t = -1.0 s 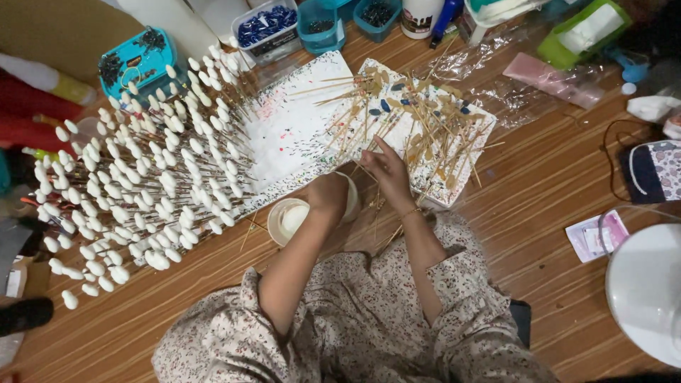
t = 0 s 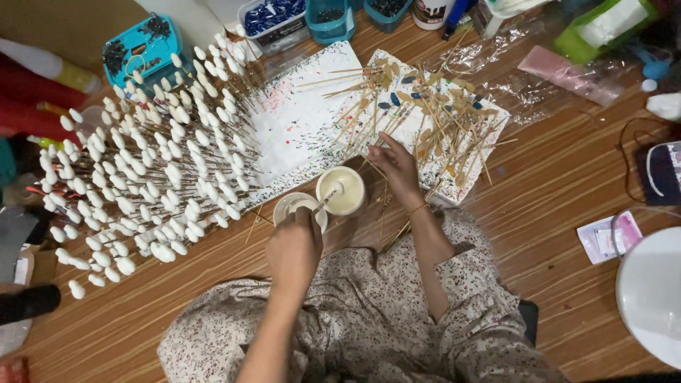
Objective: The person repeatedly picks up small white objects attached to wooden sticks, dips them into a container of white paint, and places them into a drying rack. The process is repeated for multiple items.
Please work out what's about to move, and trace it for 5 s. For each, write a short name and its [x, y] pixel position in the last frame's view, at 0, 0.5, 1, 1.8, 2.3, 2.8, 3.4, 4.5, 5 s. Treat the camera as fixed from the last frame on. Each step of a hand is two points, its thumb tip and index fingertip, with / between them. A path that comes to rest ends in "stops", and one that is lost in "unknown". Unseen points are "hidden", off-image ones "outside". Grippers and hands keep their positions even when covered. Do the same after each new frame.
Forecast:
wooden stick with white oval tip: [328, 199] [326, 203] [328, 200] [313, 204] [328, 200] [326, 203] [327, 206] [305, 232] [315, 201]
left hand: [312, 223]/[308, 221] [311, 231]/[311, 228] [314, 228]/[314, 223] [299, 235]/[297, 225] [311, 230]/[311, 221] [303, 231]/[310, 223] [301, 231]/[307, 223] [294, 219]/[299, 224] [298, 229]/[300, 220]
right hand: [375, 152]/[381, 133] [375, 156]/[377, 139] [374, 158]/[373, 145] [375, 157]/[374, 145] [377, 158]/[376, 146] [378, 159]/[378, 147] [378, 160]/[377, 149] [378, 169]/[374, 159] [380, 170]/[376, 159]

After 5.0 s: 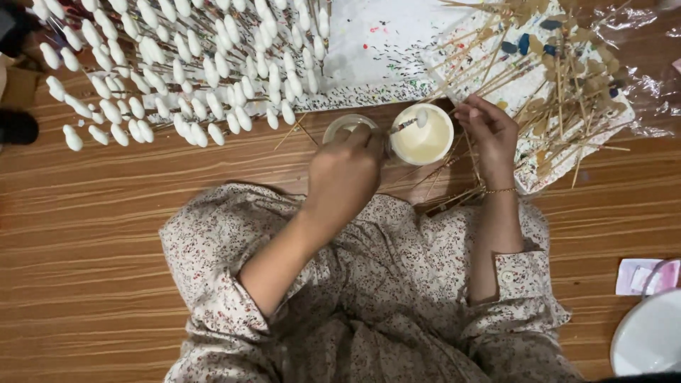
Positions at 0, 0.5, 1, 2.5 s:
left hand: [372, 152]/[377, 141] [375, 133]/[382, 134] [362, 130]/[371, 135] [425, 125]/[421, 134]

